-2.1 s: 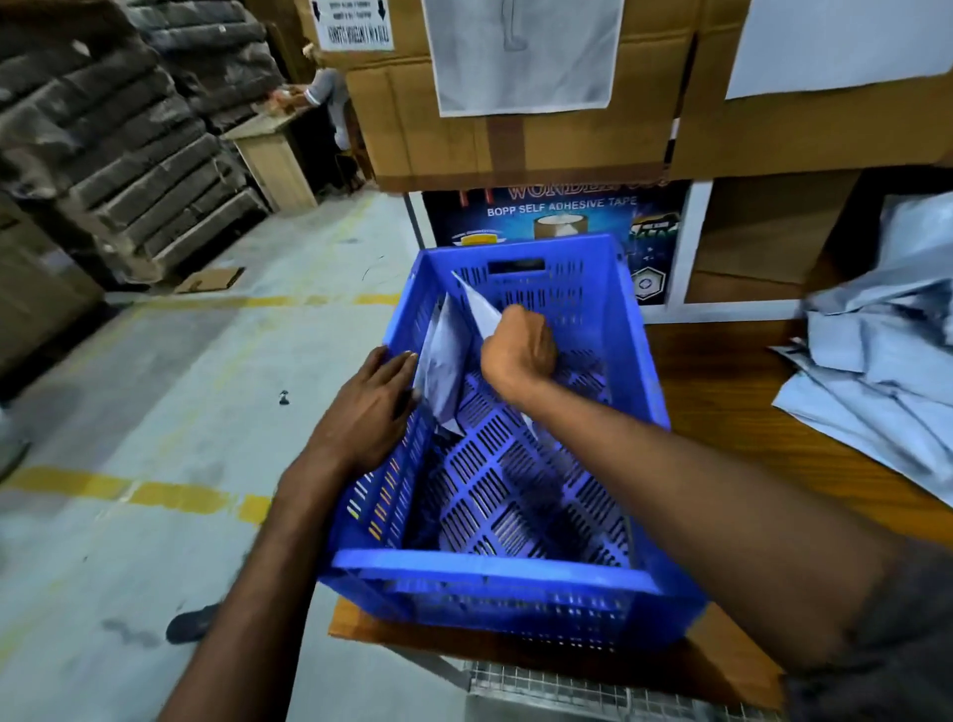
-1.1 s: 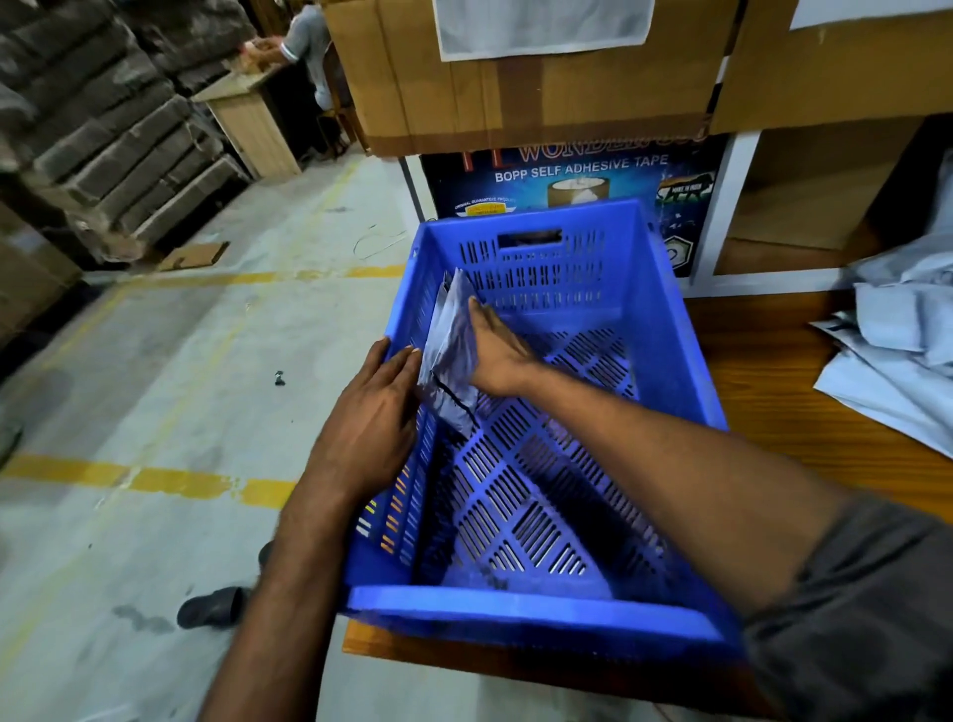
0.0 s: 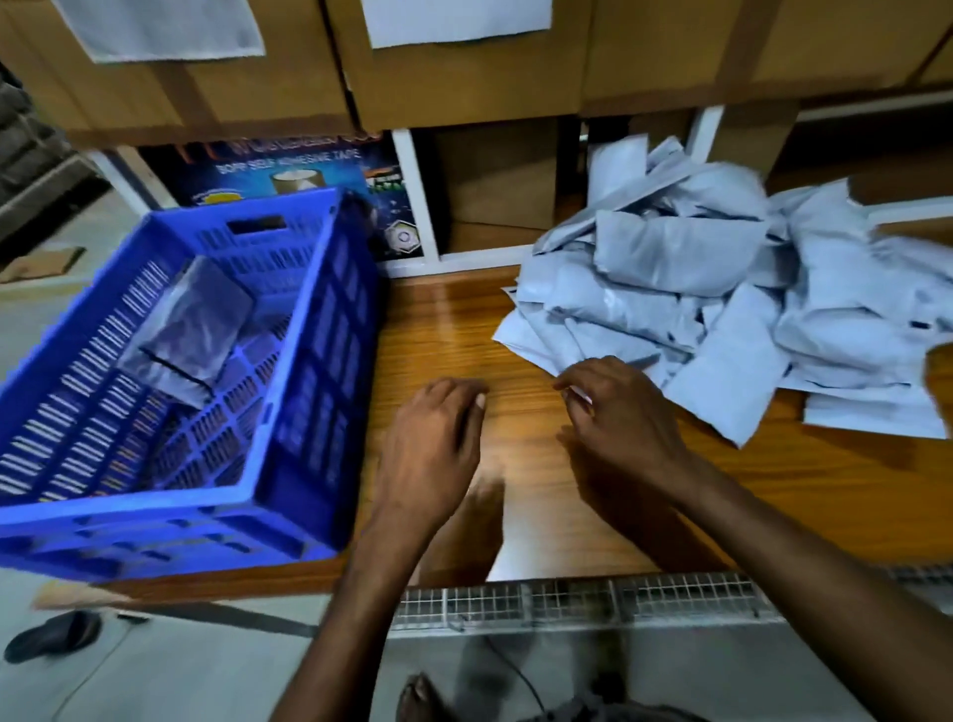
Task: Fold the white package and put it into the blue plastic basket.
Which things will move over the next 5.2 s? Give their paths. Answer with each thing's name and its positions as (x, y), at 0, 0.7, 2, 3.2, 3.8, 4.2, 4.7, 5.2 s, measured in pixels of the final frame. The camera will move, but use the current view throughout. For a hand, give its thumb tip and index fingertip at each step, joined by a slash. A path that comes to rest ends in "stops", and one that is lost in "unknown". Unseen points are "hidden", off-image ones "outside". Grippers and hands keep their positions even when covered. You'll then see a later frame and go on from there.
white plastic package: (679, 250) (660, 254) (557, 480) (513, 466) (515, 483) (508, 493) (513, 486) (509, 494)
left hand: (478, 400)/(483, 395) (539, 457)/(520, 420) (519, 464)/(518, 431) (461, 447)/(461, 446) (486, 508)/(481, 470) (495, 532)/(469, 469) (480, 494)/(474, 452) (481, 564)/(461, 482)
right hand: (573, 396)/(561, 386) (674, 304)/(663, 232) (552, 475)/(551, 435) (535, 430)/(537, 423) (504, 505)/(512, 460) (518, 516)/(554, 442) (508, 490)/(523, 440) (529, 557)/(563, 463)

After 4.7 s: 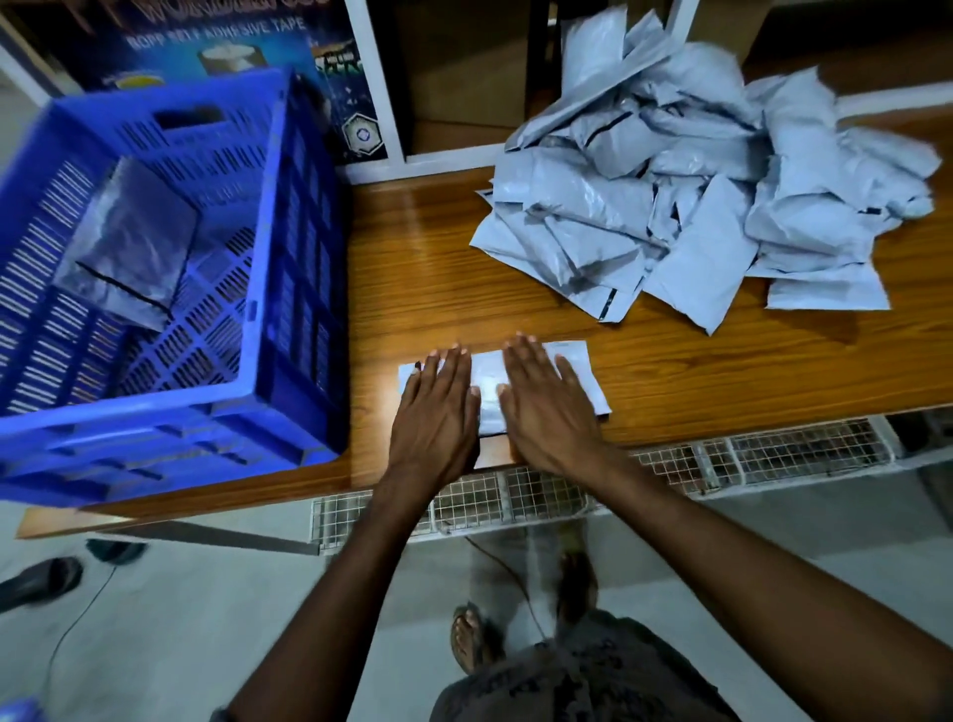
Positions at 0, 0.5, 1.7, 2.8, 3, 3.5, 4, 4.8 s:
white plastic package: (499, 387) (495, 399) (513, 389) (500, 404) (491, 416) (507, 410) (504, 407) (513, 426)
left hand: (473, 389)/(462, 353) (480, 450)/(453, 379) (485, 405)/(460, 366) (479, 429)/(441, 363) (473, 446)/(430, 367) (443, 487)/(452, 443) (466, 413)/(447, 372) (425, 435)/(419, 394)
right hand: (501, 382)/(512, 337) (526, 437)/(552, 354) (517, 411)/(540, 354) (529, 420)/(557, 359) (530, 431)/(540, 367) (560, 472)/(547, 430) (515, 410)/(527, 356) (517, 474)/(498, 388)

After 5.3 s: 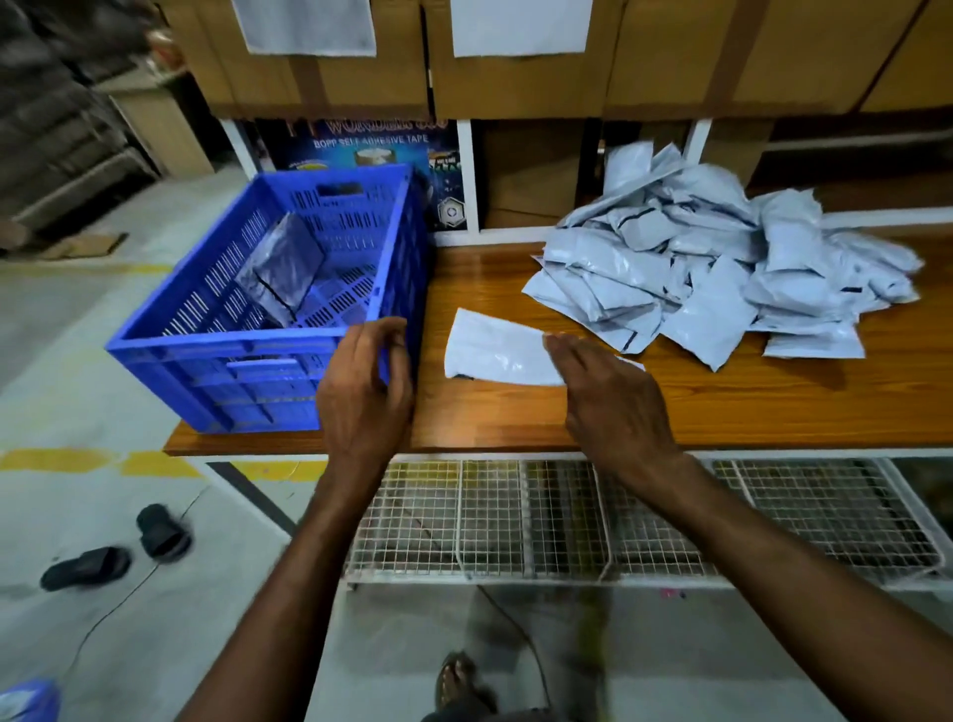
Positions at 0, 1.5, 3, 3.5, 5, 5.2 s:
white plastic package: (529, 354) (287, 266) stops
white plastic package: (622, 191) (622, 191) (622, 191) (619, 202) (546, 404) (554, 402)
left hand: (388, 342)/(396, 327) (225, 275)/(228, 283) (525, 312)/(521, 316) (560, 356)/(542, 334) (482, 358)/(479, 349) (529, 381)/(524, 364)
right hand: (584, 393)/(555, 338) (286, 267)/(290, 237) (585, 301)/(573, 296) (623, 224)/(636, 196) (550, 373)/(546, 362) (544, 383)/(549, 355)

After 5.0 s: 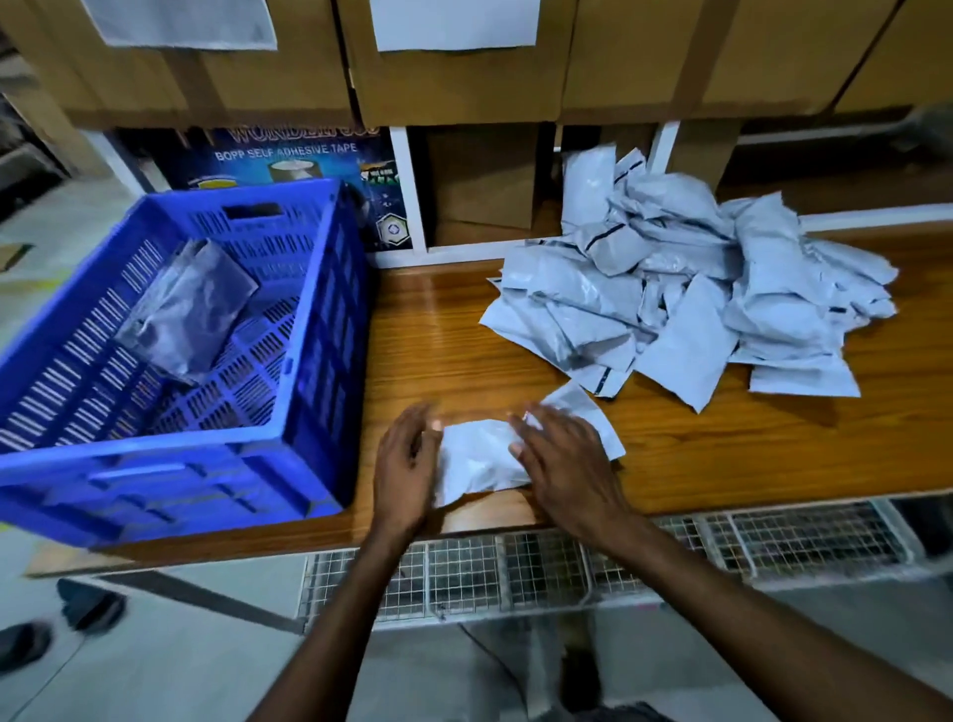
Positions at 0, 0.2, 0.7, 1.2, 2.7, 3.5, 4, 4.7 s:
white plastic package: (514, 450) (523, 444) (516, 447) (507, 449) (529, 476) (535, 484) (536, 470) (540, 472)
left hand: (435, 425)/(432, 408) (493, 449)/(486, 420) (492, 456)/(481, 418) (499, 461)/(481, 418) (502, 486)/(481, 444) (454, 517)/(468, 495) (497, 474)/(483, 432) (431, 491)/(418, 454)
right hand: (517, 442)/(512, 421) (511, 448)/(514, 409) (516, 444)/(523, 399) (526, 448)/(535, 396) (541, 482)/(565, 432) (622, 525)/(585, 490) (529, 465)/(532, 426) (557, 489)/(590, 423)

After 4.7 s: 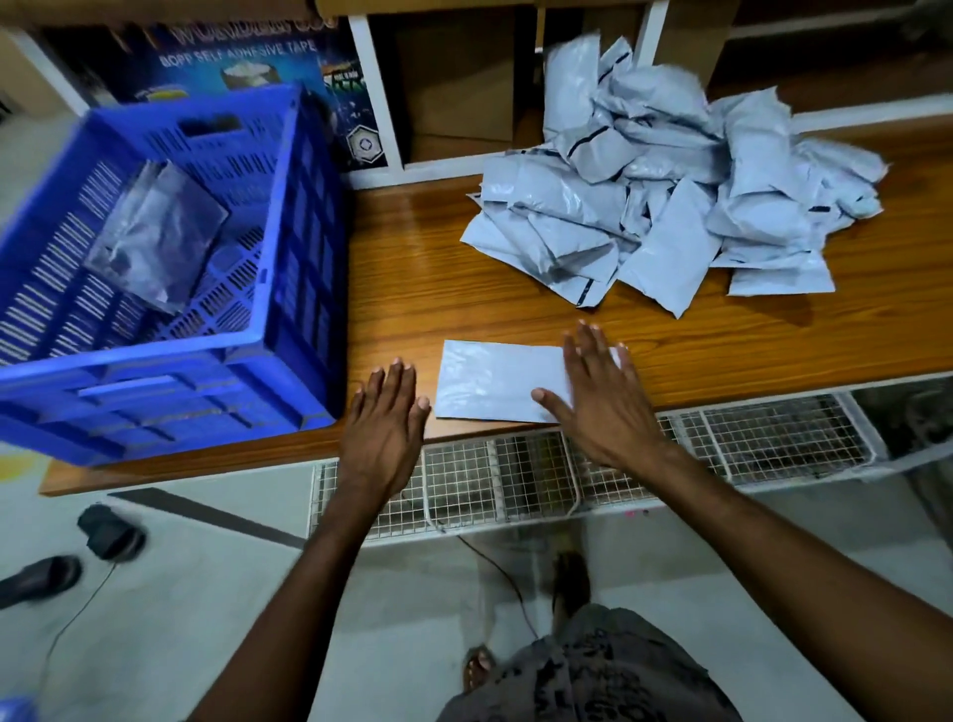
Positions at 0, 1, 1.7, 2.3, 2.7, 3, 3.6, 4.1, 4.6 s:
white plastic package: (524, 381) (382, 282) (120, 191) (173, 226) (174, 243) (167, 240) stops
left hand: (419, 399)/(404, 368) (215, 335)/(203, 317) (33, 288)/outside (46, 285)/(14, 239) (43, 294)/(18, 244) (40, 293)/(14, 239) (20, 269)/outside (331, 257)/(318, 217) (520, 340)/(482, 308)
right hand: (538, 389)/(570, 328) (463, 319)/(414, 247) (92, 173)/(119, 180) (150, 182)/(208, 194) (161, 243)/(176, 185) (170, 248)/(163, 174) (172, 165)/(129, 95) (466, 269)/(446, 240) (590, 228)/(595, 201)

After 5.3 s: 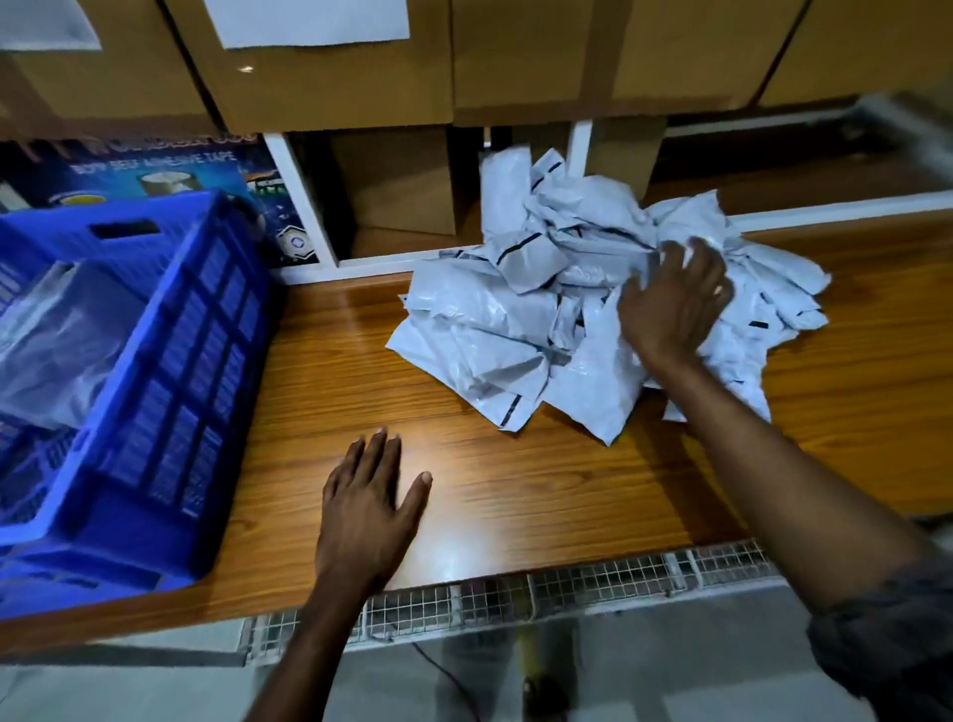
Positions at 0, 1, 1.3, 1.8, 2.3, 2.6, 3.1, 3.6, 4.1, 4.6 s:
white plastic package: (685, 268) (407, 439) (408, 502) (434, 509) (431, 509) (432, 504) (427, 547) (437, 512) (423, 507) (417, 510)
left hand: (423, 475)/(392, 434) (294, 476)/(306, 455) (321, 496)/(324, 460) (388, 513)/(391, 463) (394, 514)/(392, 464) (397, 506)/(387, 454) (352, 596)/(385, 547) (356, 491)/(329, 445) (403, 522)/(393, 473) (397, 579)/(370, 495)
right hand: (634, 279)/(672, 251) (480, 531)/(441, 461) (496, 542)/(437, 480) (415, 525)/(433, 470) (442, 540)/(477, 458) (453, 532)/(489, 453) (502, 584)/(459, 525) (493, 475)/(503, 430) (437, 510)/(461, 452) (444, 543)/(488, 455)

